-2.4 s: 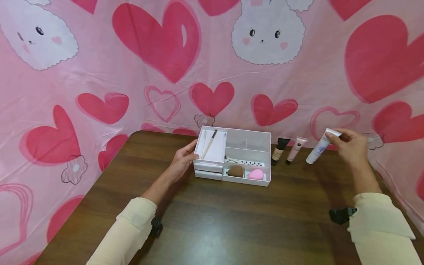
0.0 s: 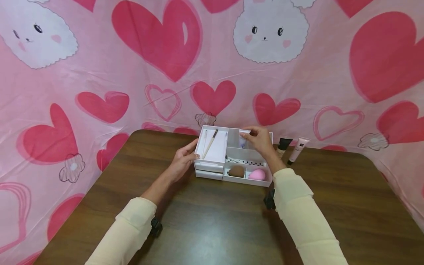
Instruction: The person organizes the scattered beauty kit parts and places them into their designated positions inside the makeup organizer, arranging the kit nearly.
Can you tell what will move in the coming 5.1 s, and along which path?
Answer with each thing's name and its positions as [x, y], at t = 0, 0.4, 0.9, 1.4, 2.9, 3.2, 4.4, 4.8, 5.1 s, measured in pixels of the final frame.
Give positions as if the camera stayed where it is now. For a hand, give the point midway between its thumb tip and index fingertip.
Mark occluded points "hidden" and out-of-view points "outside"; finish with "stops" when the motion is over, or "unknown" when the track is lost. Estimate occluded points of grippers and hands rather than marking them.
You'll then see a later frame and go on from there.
pink cosmetic tube with black cap: [298, 150] [298, 150] [298, 150] [298, 150] [280, 119] [264, 130] [254, 140] stops
right hand: [242, 131] [247, 127] [289, 125] [305, 138] [285, 106] [267, 119] [256, 133] [259, 126] [278, 122]

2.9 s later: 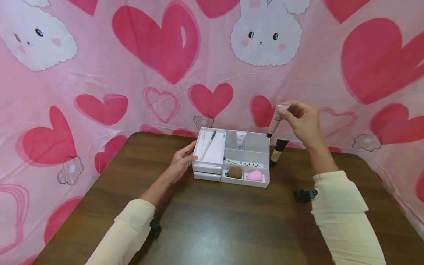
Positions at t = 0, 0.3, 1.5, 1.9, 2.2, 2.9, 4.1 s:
pink cosmetic tube with black cap: [276, 120] [261, 131] [251, 141] stops
right hand: [281, 108] [263, 121] [253, 135] [255, 128] [274, 124] [281, 142] unknown

